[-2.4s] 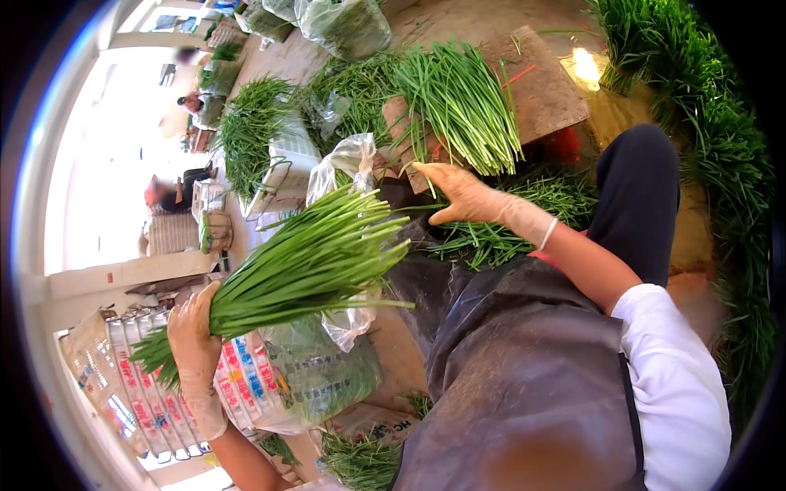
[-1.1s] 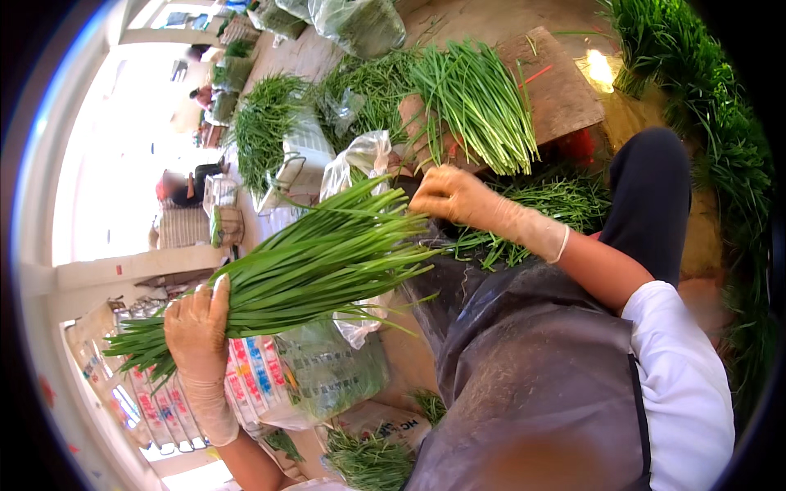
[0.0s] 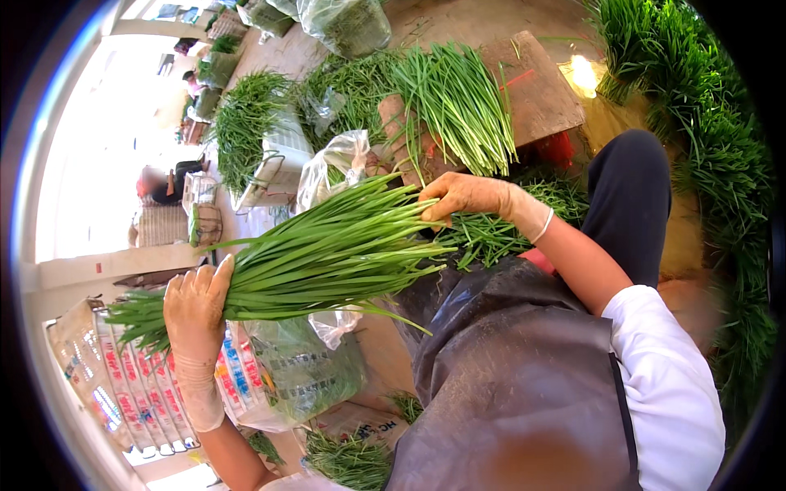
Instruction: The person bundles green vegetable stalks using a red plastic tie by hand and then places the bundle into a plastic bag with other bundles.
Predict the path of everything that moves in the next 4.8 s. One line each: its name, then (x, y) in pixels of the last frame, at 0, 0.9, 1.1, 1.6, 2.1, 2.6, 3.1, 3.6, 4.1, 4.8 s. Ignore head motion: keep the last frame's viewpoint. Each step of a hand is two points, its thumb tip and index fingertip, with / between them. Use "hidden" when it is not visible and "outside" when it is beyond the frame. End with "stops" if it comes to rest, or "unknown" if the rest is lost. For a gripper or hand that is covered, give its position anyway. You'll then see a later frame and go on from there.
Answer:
bunch of green chive stalks: (295, 264) (408, 145) (468, 107) (474, 114) (490, 126) (551, 99) (592, 74) (466, 115) (464, 132) (436, 115)
left hand: (212, 292)/(225, 257) (344, 33)/outside (273, 112)/(267, 87) (417, 234)/(417, 178) (431, 213)/(429, 197) (391, 231)/(397, 237) (275, 75)/(287, 74) (442, 160)/(442, 158) (410, 188)/(409, 181) (396, 339)/(400, 309)
right hand: (427, 222)/(435, 226) (389, 85)/(371, 82) (454, 29)/(423, 39) (460, 28)/(426, 42) (480, 45)/(450, 56) (576, 9)/outside (626, 11)/outside (434, 84)/(432, 97) (438, 97)/(424, 109) (404, 75)/(400, 88)

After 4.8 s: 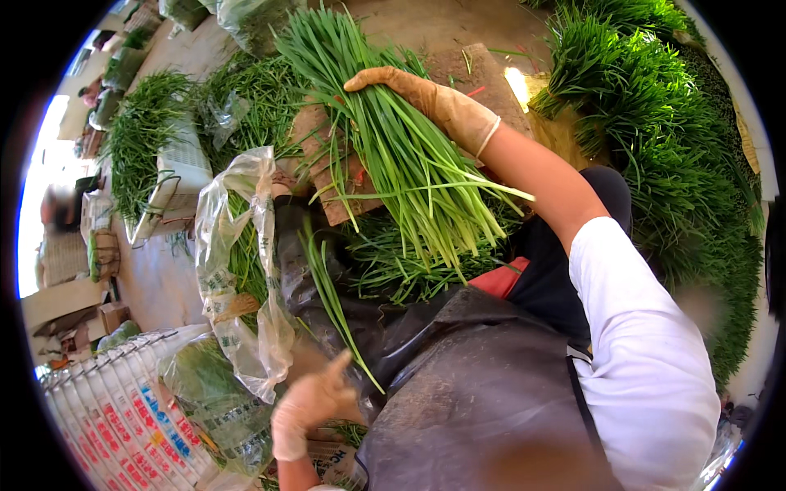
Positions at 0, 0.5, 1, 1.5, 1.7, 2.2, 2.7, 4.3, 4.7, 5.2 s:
bunch of green chive stalks: (391, 141) (338, 181) (440, 35) (464, 25) (406, 56) (390, 114) (383, 127) (376, 116) (379, 109) (374, 120)
left hand: (352, 394)/(346, 359) (301, 219)/(370, 160) (462, 56)/(448, 34) outside outside (355, 121)/(331, 129) (368, 158)/(345, 136) (371, 148)/(356, 157) (406, 149)/(357, 144) (353, 150)/(369, 149)
right hand: (357, 87)/(348, 103) (292, 128)/(312, 138) (454, 100)/(450, 18) (450, 2)/(434, 2) (380, 10)/(368, 26) (444, 113)/(452, 113) (423, 174)/(423, 167) (404, 131)/(416, 136) (407, 145)/(413, 161) (513, 239)/(520, 236)

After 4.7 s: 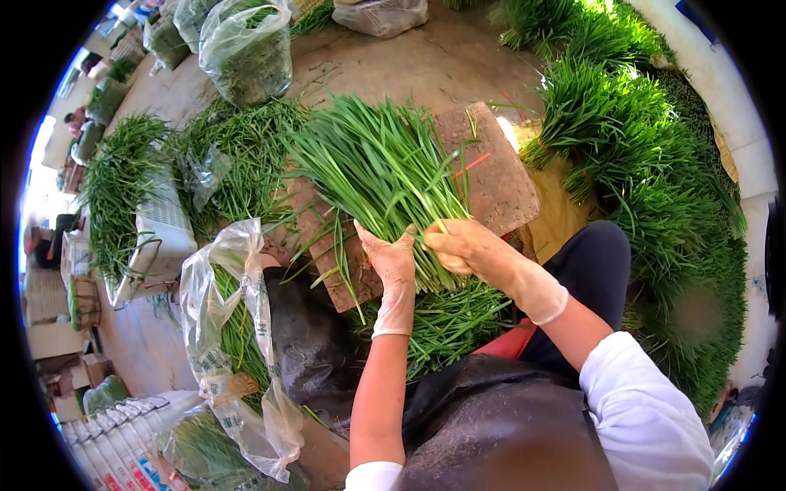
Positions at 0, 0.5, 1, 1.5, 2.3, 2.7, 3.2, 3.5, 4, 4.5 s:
left hand: (410, 225)/(355, 218) (354, 229)/(367, 224) (354, 230)/(370, 219) (363, 233)/(375, 227) (392, 252)/(346, 238) (415, 256)/(416, 264) (362, 439)/(362, 427) (413, 398)/(411, 401) (363, 282)/(352, 287) (385, 281)/(376, 277)
right hand: (431, 238)/(435, 253) (565, 353)/(568, 345) (411, 191)/(414, 194) (398, 222)/(403, 225) (436, 200)/(431, 213) (420, 245)/(425, 240) (418, 165)/(426, 169) (405, 154)/(419, 153) (428, 248)/(440, 250) (457, 222)/(466, 208)

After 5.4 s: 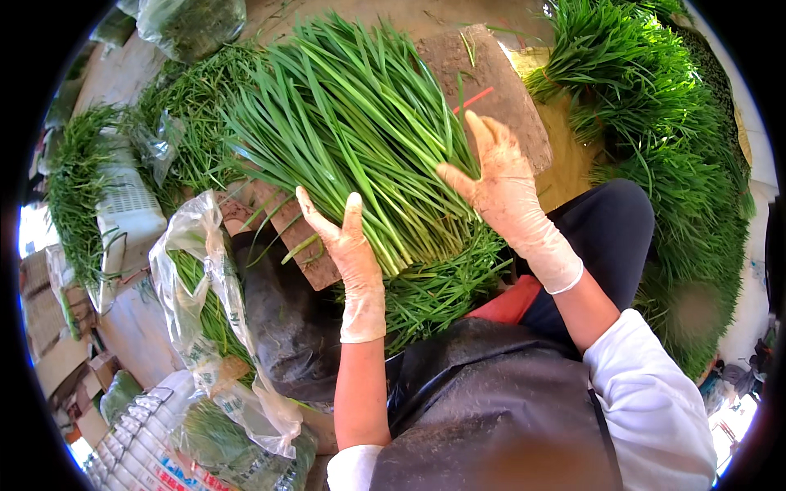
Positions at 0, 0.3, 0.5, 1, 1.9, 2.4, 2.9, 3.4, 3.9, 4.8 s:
bunch of green chive stalks: (356, 145) (356, 145) (356, 145) (356, 145) (356, 145) (356, 145) (356, 145) (356, 145) (356, 145) (374, 125)
left hand: (354, 198)/(300, 187) (334, 205)/(298, 185) (355, 179)/(298, 180) (369, 184)/(289, 180) (457, 137)/(425, 95) (461, 133)/(417, 89) (460, 133)/(418, 90) (308, 201)/(296, 187) (336, 202)/(322, 207) (403, 167)/(313, 160)
right hand: (446, 170)/(474, 116) (473, 165)/(484, 136) (450, 214)/(444, 204) (487, 261)/(499, 251) (484, 215)/(503, 199) (478, 225)/(482, 216) (511, 288)/(508, 289) (741, 261)/(712, 240) (480, 316)/(487, 290) (454, 227)/(455, 212)

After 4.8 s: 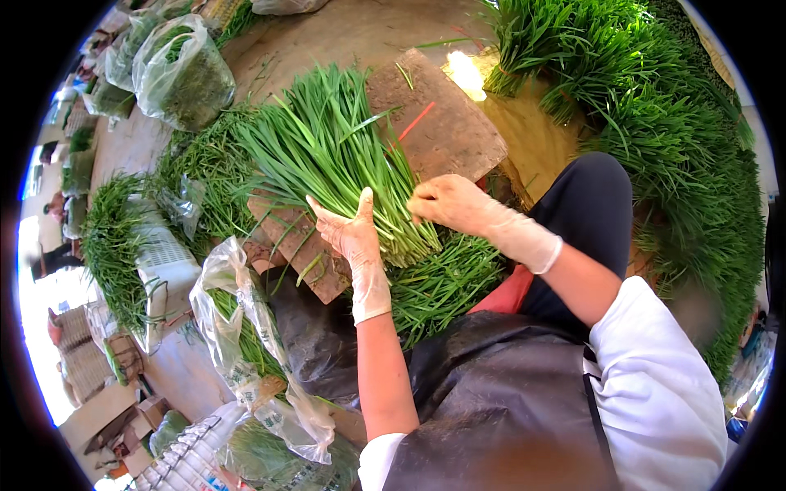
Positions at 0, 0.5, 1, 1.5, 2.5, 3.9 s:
left hand: (375, 190)/(305, 198) (364, 193)/(305, 197) (369, 164)/(296, 162) (354, 179)/(299, 169) (356, 180)/(301, 171) (194, 348)/(205, 315)
right hand: (419, 230)/(422, 217) (356, 133)/(348, 127) (393, 176)/(378, 197) (434, 305)/(432, 291) (412, 236)/(424, 229) (452, 222)/(446, 206)

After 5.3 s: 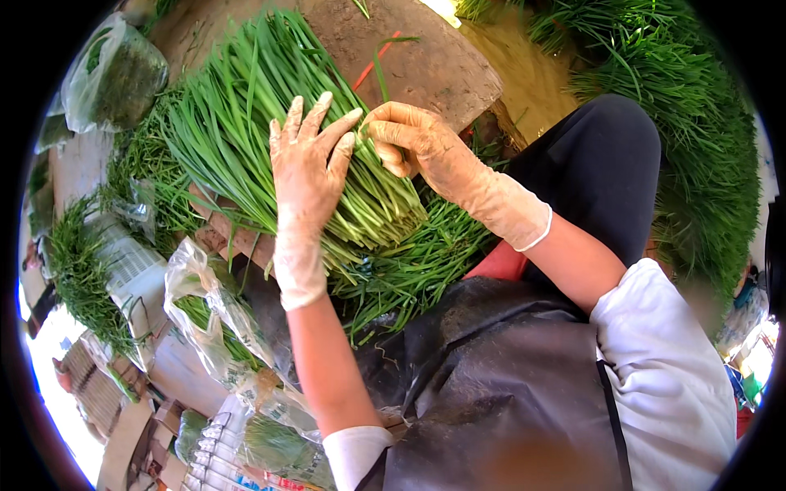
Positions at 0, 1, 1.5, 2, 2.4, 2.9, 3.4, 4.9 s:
bunch of green chive stalks: (292, 141) (292, 141) (292, 141) (292, 141) (292, 141) (267, 130) (281, 150) (284, 155)
left hand: (350, 136)/(354, 108) (305, 156)/(279, 123) (350, 191)/(350, 185) (268, 284)/(272, 265) (233, 200)/(243, 197) (299, 179)/(246, 202) (306, 177)/(250, 193) (253, 214)/(255, 209)
right hand: (377, 124)/(371, 136) (387, 150)/(394, 137) (388, 217)/(397, 214) (463, 253)/(475, 256) (395, 107)/(406, 114) (349, 165)/(359, 138) (388, 53)/(385, 39) (278, 159)/(286, 134)

